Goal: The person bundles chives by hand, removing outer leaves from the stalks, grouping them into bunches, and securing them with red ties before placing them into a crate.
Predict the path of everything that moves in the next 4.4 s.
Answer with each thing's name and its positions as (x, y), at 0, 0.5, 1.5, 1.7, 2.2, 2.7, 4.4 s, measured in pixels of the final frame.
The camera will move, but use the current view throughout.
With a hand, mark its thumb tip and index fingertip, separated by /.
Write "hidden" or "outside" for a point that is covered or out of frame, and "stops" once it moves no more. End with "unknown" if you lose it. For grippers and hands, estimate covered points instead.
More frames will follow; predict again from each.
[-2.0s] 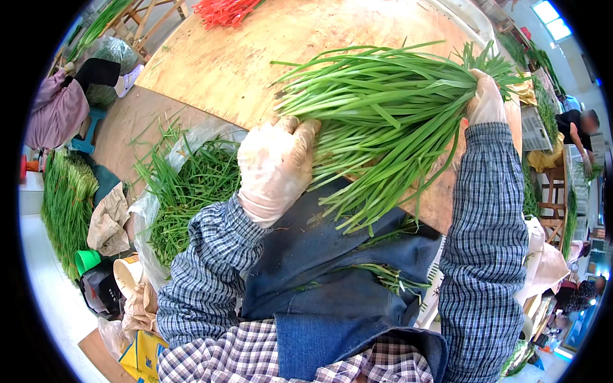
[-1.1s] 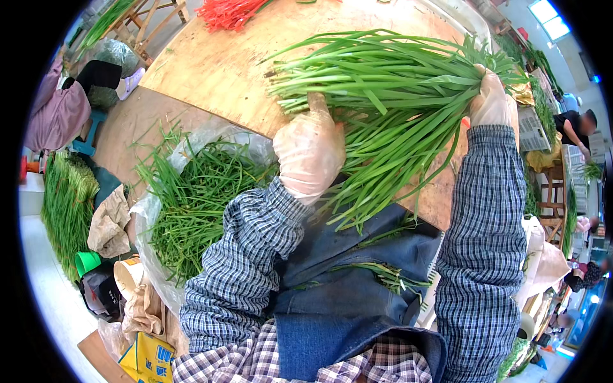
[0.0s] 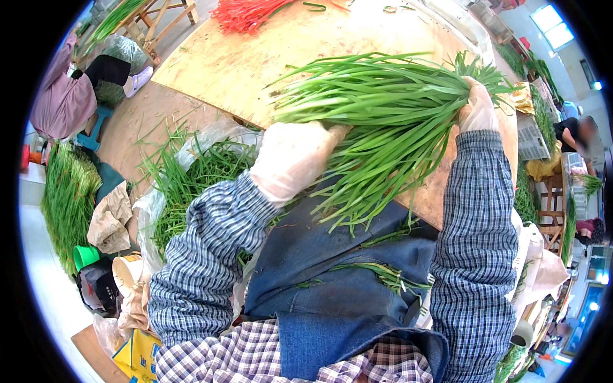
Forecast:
large bunch of green chives: (388, 115) (390, 121) (398, 126) (399, 126) (399, 127) (400, 125) (375, 113)
left hand: (321, 143)/(329, 132) (202, 199)/(213, 183) (344, 132)/(328, 121) (346, 127)/(333, 122) (339, 126)/(330, 123) (165, 221)/(164, 213) (306, 198)/(297, 192)
right hand: (464, 73)/(456, 73) (467, 76)/(457, 76) (469, 78)/(465, 77) (470, 77)/(466, 77) (471, 74)/(465, 74) (478, 83)/(472, 81) (444, 71)/(443, 69)

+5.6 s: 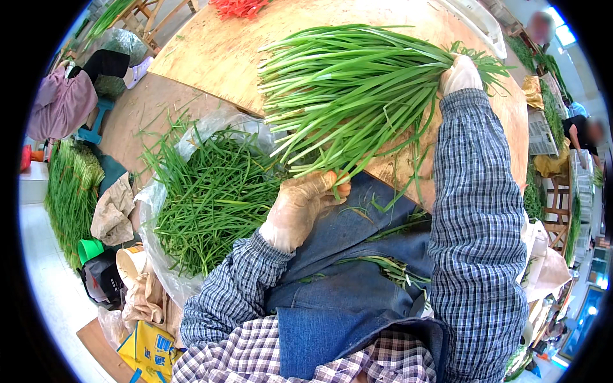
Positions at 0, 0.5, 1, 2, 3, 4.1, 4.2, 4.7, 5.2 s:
left hand: (327, 173)/(342, 175) (195, 231)/(200, 231) (322, 177)/(316, 158) (303, 174)/(300, 157) (301, 158)/(302, 155) (350, 251)/(346, 240) (280, 263)/(284, 255) (317, 183)/(349, 159) (236, 222)/(240, 213)
right hand: (439, 70)/(444, 66) (447, 47)/(448, 54) (455, 51)/(449, 55) (453, 52)/(454, 58) (456, 48)/(455, 58) (454, 48)/(451, 55) (455, 51)/(454, 56) (454, 49)/(456, 54) (451, 48)/(449, 56)

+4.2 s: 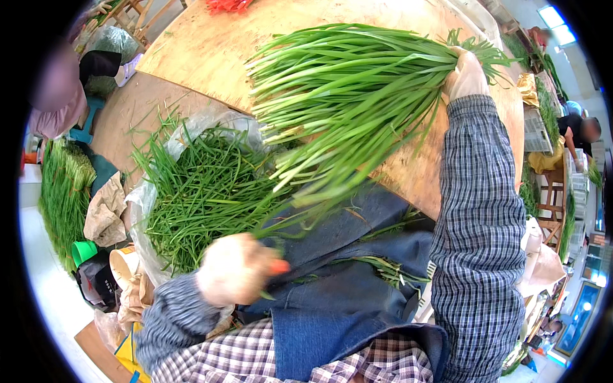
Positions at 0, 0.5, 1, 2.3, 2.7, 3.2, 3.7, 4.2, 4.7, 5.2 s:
large bunch of green chives: (362, 91) (362, 84) (357, 92) (366, 95) (368, 96) (368, 100) (396, 113) (415, 148) (378, 145) (376, 144)
left hand: (269, 266)/(272, 258) (304, 184)/(336, 159) (221, 226)/(225, 217) (259, 197)/(259, 194) (304, 138)/(309, 125) (224, 164)/(221, 165) (190, 150)/(183, 134) (355, 72)/(368, 86) (295, 177)/(322, 185) (294, 162)/(312, 161)
right hand: (447, 46)/(446, 51) (446, 43)/(447, 49) (443, 43)/(441, 51) (450, 59)/(449, 62) (450, 57)/(449, 59) (453, 55)/(447, 55) (487, 65)/(476, 57) (513, 77)/(498, 61) (412, 33)/(416, 44) (452, 240)/(435, 226)

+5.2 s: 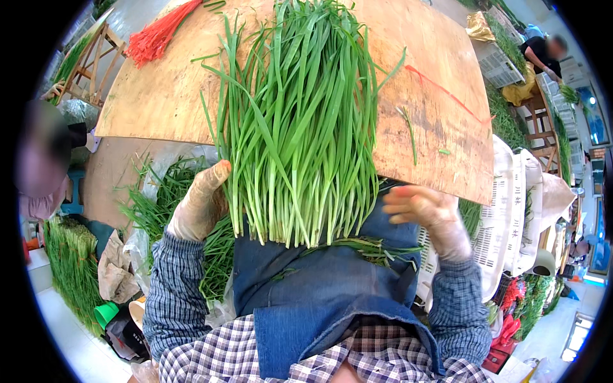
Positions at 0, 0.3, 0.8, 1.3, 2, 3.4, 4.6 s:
large bunch of green chives: (302, 124) (307, 124) (318, 111) (319, 106) (296, 101) outside (277, 92)
left hand: (222, 167)/(253, 161) (255, 163)/(267, 169) (328, 188)/(323, 178) (306, 183)/(321, 177) (278, 208)/(282, 214) (170, 138)/(162, 134) (135, 74)/(135, 75)
right hand: (416, 194)/(399, 186) (356, 190)/(337, 169) (316, 205)/(302, 185) (328, 204)/(311, 190) (312, 175)/(282, 158) outside (282, 185)/(271, 169)

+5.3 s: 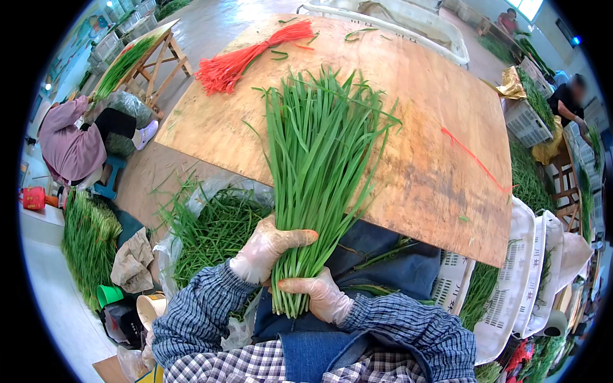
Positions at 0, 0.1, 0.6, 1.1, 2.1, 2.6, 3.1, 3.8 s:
large bunch of green chives: (311, 182) (311, 183) (321, 182) (322, 171) (334, 193) (365, 129) (411, 93) (455, 139)
left hand: (316, 234)/(314, 218) (316, 234)/(313, 219) (326, 110)/(325, 89) (170, 73)/(164, 42) (331, 237)/(335, 222) (382, 215)/(370, 165) (410, 160)/(398, 119) (492, 107)/(494, 124)
right hand: (283, 283)/(278, 268) (284, 284)/(279, 269) (283, 282)/(282, 275) (287, 276)/(285, 266) (340, 257)/(332, 238) (368, 176)/(361, 145) (398, 142)/(403, 114) (469, 131)/(454, 125)

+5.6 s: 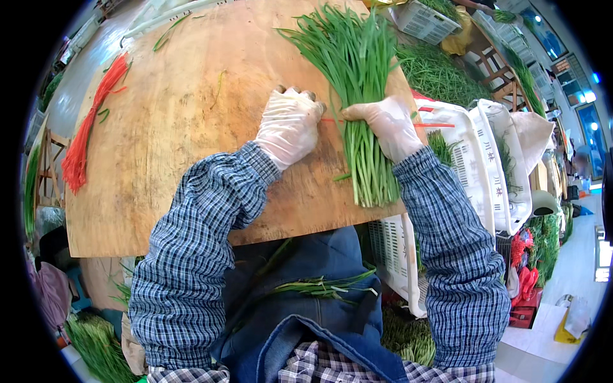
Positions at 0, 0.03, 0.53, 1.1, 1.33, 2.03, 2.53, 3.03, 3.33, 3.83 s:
large bunch of green chives: (362, 101) (361, 103) (356, 108) (347, 110) (352, 112) (361, 114) stops
single red tie: (383, 122) (382, 122) (350, 117) stops
handful of untrimmed chives: hidden hidden hidden hidden hidden hidden (439, 226) (430, 226) (427, 230) (425, 232)
left hand: (311, 123)/(317, 112) (312, 121)/(320, 107) (323, 119)/(342, 89) (365, 271)/(380, 243) (372, 249)/(390, 227) (366, 268)/(380, 260) (388, 248)/(409, 236) stops
right hand: (349, 110)/(357, 118) (347, 110)/(356, 119) (359, 95)/(375, 109) (334, 111)/(375, 82) (336, 112)/(376, 84) (501, 176)/(491, 169) (434, 262)/(436, 261) (407, 264)/(420, 259) (392, 261)/(401, 263) (389, 264)/(399, 266)

